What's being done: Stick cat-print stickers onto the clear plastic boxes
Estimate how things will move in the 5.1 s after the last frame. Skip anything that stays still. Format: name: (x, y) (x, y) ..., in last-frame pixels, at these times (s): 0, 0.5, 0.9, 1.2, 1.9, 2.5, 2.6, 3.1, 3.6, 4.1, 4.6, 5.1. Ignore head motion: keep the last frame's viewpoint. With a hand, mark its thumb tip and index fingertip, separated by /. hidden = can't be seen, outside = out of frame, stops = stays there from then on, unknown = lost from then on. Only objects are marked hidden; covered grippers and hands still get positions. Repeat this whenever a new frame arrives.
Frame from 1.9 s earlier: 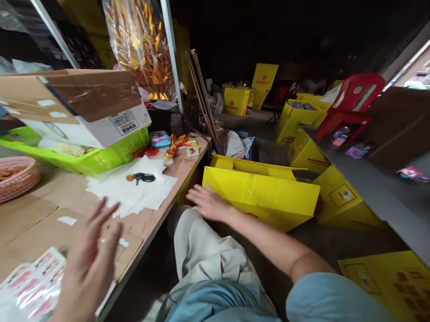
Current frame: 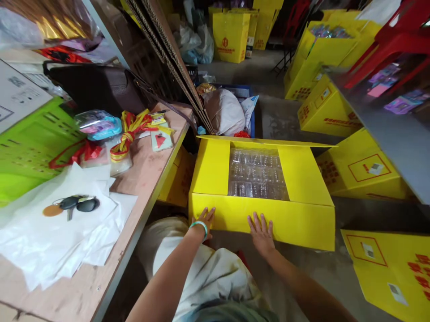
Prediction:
stack of clear plastic boxes: (258, 191) (258, 191) (258, 191) (258, 191) (258, 191) (258, 191) (258, 191) (237, 185) (237, 184) (239, 177) stops
left hand: (211, 240)/(216, 216) (216, 232)/(217, 217) (238, 213)/(237, 199) (233, 199)/(233, 195) (191, 194)/(180, 177) (222, 194)/(219, 184) (217, 189)/(214, 182) (212, 195)/(213, 180) (216, 193)/(216, 181) (216, 193)/(215, 176) (215, 194)/(219, 178) (215, 191)/(219, 174)
right hand: (254, 231)/(249, 217) (254, 209)/(253, 196) (254, 220)/(252, 206) (255, 218)/(251, 205) (255, 221)/(254, 207) (259, 204)/(256, 195) (267, 199)/(261, 189) (266, 200)/(258, 183) (260, 200)/(256, 181) (263, 190)/(261, 169) (260, 188)/(255, 169) (260, 186)/(255, 168)

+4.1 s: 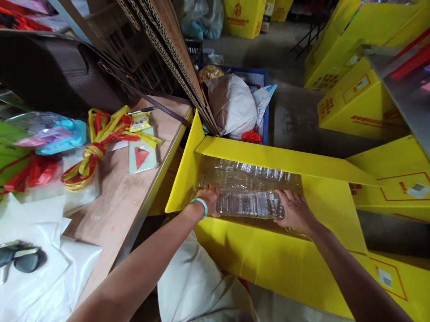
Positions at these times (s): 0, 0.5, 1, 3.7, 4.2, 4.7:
right hand: (277, 217)/(276, 189) (272, 211)/(267, 184) (273, 209)/(267, 183) outside (276, 207)/(279, 184) (270, 200)/(271, 179)

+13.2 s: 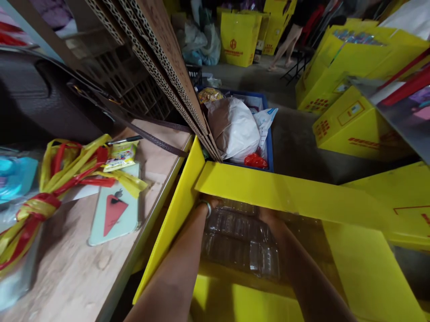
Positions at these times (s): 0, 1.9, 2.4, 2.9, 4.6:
stack of clear plastic boxes: hidden hidden hidden outside (227, 223)

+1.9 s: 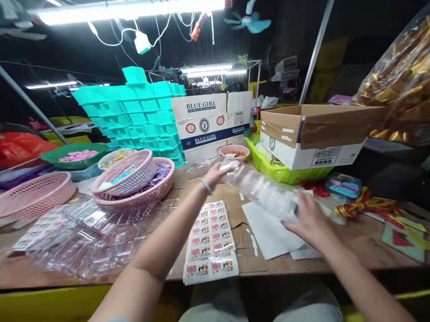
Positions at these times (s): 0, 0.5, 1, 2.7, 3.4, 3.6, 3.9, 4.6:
stack of clear plastic boxes: (262, 190) (214, 175) hidden hidden (207, 174) stops
stack of clear plastic boxes: hidden hidden outside outside (271, 198) (208, 181) (188, 185) (201, 186)
right hand: (284, 222)/(295, 190) (231, 193)/(236, 174) outside outside (270, 210)/(273, 180) (226, 203)/(226, 176) (201, 203)/(202, 178) (219, 212)/(229, 190)

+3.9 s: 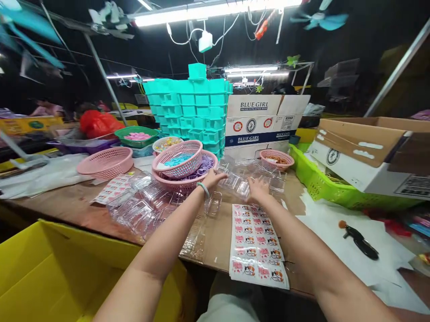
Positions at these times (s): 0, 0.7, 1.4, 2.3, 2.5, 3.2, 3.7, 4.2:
stack of clear plastic boxes: (235, 182) (247, 185) stops
cat-print sticker sheet: (257, 244) (257, 244) (252, 235) (257, 234) (255, 222) (248, 213) (250, 222) (246, 219)
cat-print sticker: hidden hidden hidden hidden hidden (263, 239) (299, 229) (296, 230)
clear plastic box: hidden (259, 191) (290, 209) stops
left hand: (227, 175)/(219, 173) (256, 206)/(249, 187) (238, 251)/(235, 248) (246, 251)/(246, 262) (258, 245)/(255, 254) (267, 239)/(265, 245) (246, 239)/(239, 238) (295, 227)/(297, 233)
right hand: (245, 203)/(247, 178) (273, 218)/(284, 197) (253, 259)/(247, 245) (269, 268)/(256, 258) (267, 265)/(263, 247) (270, 248)/(264, 243) (304, 230)/(300, 229) (299, 233)/(296, 225)

